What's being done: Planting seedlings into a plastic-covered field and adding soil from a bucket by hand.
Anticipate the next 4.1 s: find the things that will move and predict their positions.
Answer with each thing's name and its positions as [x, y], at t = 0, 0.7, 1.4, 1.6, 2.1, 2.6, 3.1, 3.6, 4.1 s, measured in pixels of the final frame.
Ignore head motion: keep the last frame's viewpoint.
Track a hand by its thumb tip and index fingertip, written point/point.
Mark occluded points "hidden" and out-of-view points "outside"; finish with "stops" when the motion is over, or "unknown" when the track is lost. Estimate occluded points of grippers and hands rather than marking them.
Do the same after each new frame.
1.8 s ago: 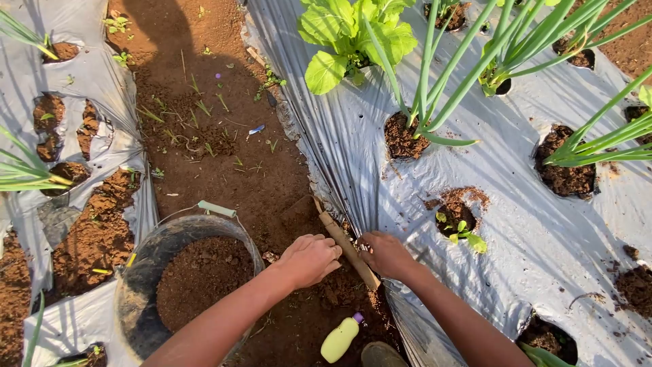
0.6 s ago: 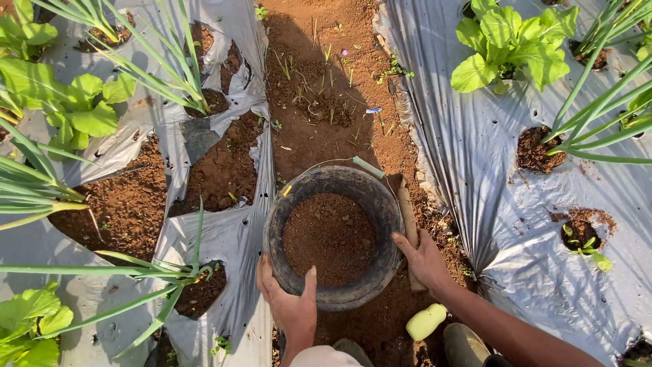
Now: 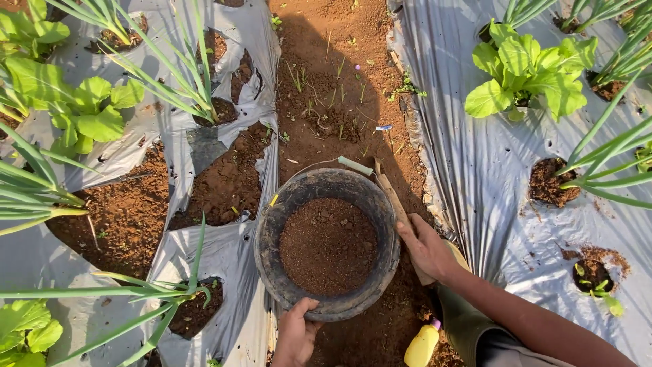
black bucket of soil: [327, 245] [317, 122] [310, 120] [314, 117] [321, 115] stops
small hand hoe with wooden handle: [395, 206] [396, 170] [384, 187] stops
left hand: [314, 301]/[316, 303] [305, 165]/[303, 165] [301, 151]/[293, 171] [316, 145]/[271, 149] [339, 121]/[332, 133] [300, 112]/[297, 104] [305, 137]/[296, 121] [300, 152]/[309, 135] [312, 107]/[306, 106]
right hand: [400, 227]/[401, 219] [397, 185]/[393, 197] [380, 216]/[397, 224] [391, 162]/[393, 171] [345, 108]/[338, 100] [313, 130]/[298, 114] [313, 138]/[302, 123] [330, 150]/[321, 142] [318, 98]/[322, 93]

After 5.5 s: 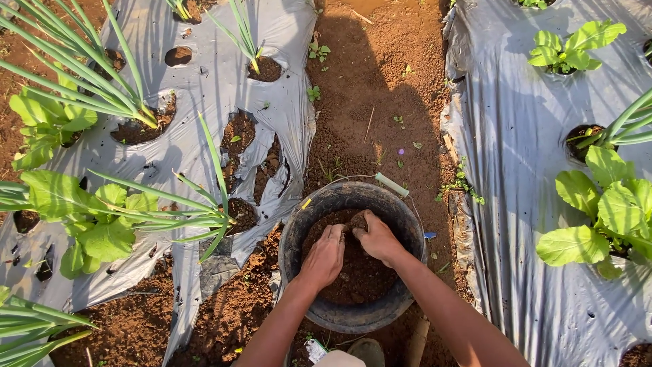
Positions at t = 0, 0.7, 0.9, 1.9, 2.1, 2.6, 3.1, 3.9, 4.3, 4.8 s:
left hand: [339, 241]/[342, 225] [344, 238]/[335, 233] [338, 238]/[339, 230] [330, 243]/[325, 230] [337, 238]/[329, 241] [334, 243]/[331, 228] [351, 234]/[349, 229] [533, 278]/[507, 269] [617, 359]/[607, 350] [628, 366]/[630, 365]
right hand: [358, 230]/[366, 214] [359, 232]/[365, 214] [361, 224]/[367, 211] [350, 249]/[346, 235] [346, 280]/[349, 253] [345, 282]/[352, 269] [360, 239]/[363, 248] [519, 302]/[515, 326] outside outside

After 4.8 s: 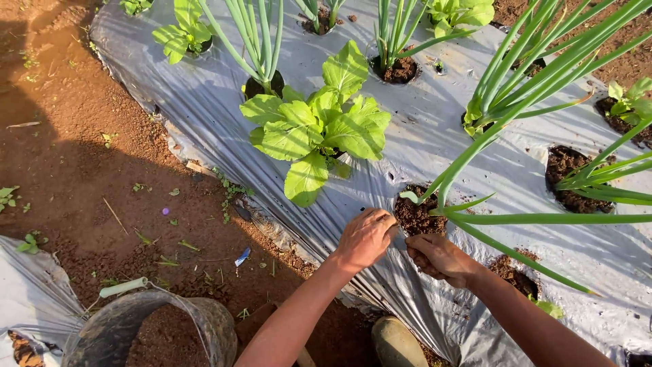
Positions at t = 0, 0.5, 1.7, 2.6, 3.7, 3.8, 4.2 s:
small green leaf with stem: [474, 125] [474, 125] [436, 119] [463, 132] [502, 192] [474, 208] [316, 303]
left hand: [389, 231]/[392, 227] [418, 165]/[417, 162] [459, 117]/[451, 122] [451, 133]/[452, 121] [296, 293]/[299, 280] [278, 313]/[281, 304] [271, 365]/[273, 346]
right hand: [406, 241]/[409, 258] [503, 145]/[495, 155] [499, 131]/[512, 130] [455, 134]/[467, 140] [481, 176]/[470, 201] unknown

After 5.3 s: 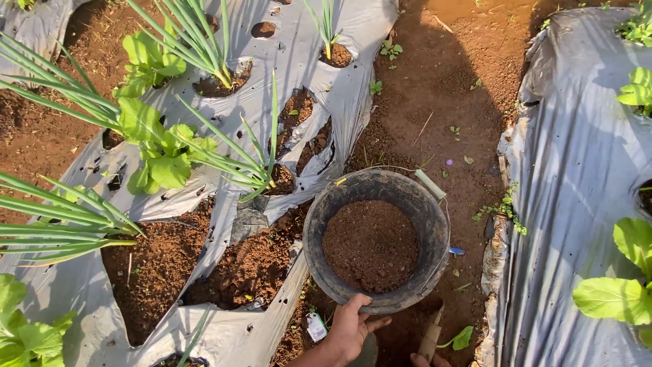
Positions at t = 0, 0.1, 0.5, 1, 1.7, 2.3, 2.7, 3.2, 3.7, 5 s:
black bucket of soil: [376, 241] [375, 237] [380, 193] [376, 187] stops
small hand hoe with wooden handle: hidden hidden [484, 299] [498, 247] [499, 266] [506, 254] [493, 254] [485, 283] [493, 269] [491, 248]
left hand: [369, 297]/[370, 300] [369, 296]/[370, 298] [376, 250]/[374, 253] [429, 283]/[416, 264] [447, 266]/[450, 257] [448, 270]/[452, 264] [453, 283]/[444, 287] [430, 259]/[432, 238] [433, 267]/[434, 245] [433, 294]/[430, 266]

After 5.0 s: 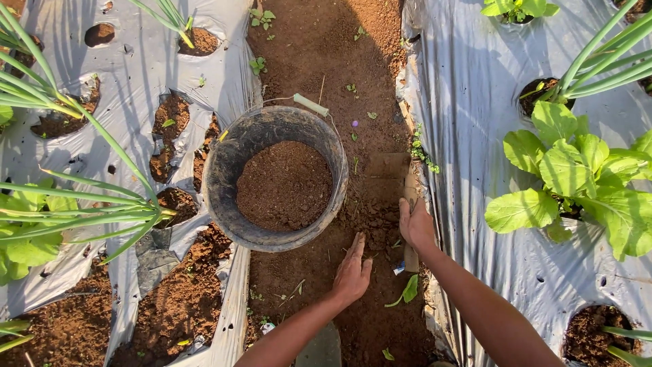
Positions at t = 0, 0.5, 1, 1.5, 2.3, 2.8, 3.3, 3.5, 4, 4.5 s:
small hand hoe with wooden handle: [411, 196] [409, 220] [413, 232] [435, 207] stops
left hand: [369, 260]/[361, 233] [368, 260]/[361, 235] [356, 236]/[353, 215] [367, 234]/[364, 212] [365, 225]/[358, 213] [371, 231]/[366, 217] [446, 249]/[446, 252] [514, 275]/[503, 274] [644, 289]/[624, 285] outside
right hand: [404, 201]/[407, 213] [404, 230]/[416, 223] [411, 253]/[421, 249] [422, 217]/[434, 218] [365, 228]/[365, 215] [367, 219]/[375, 213] [453, 262]/[451, 253] [503, 307]/[496, 315] outside outside

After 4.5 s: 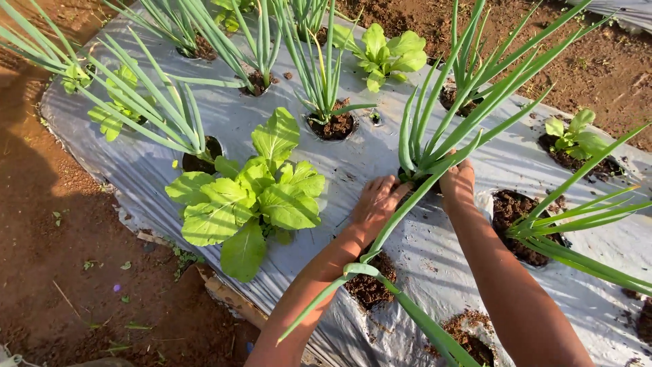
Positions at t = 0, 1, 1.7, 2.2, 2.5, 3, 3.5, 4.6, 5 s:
left hand: [400, 195]/[400, 190] [407, 200]/[402, 196] [403, 198]/[401, 193] [405, 197]/[403, 187] [403, 196]/[405, 175] [404, 196]/[403, 179] [402, 198]/[401, 189] [252, 257]/[257, 223] [235, 263]/[249, 230]
right hand: [450, 163]/[454, 162] [423, 199]/[430, 172] [411, 200]/[422, 190] [438, 170]/[440, 160] [440, 171]/[441, 160] [417, 195]/[423, 188] [427, 190]/[431, 188] [388, 296]/[393, 296] [265, 269]/[269, 263]

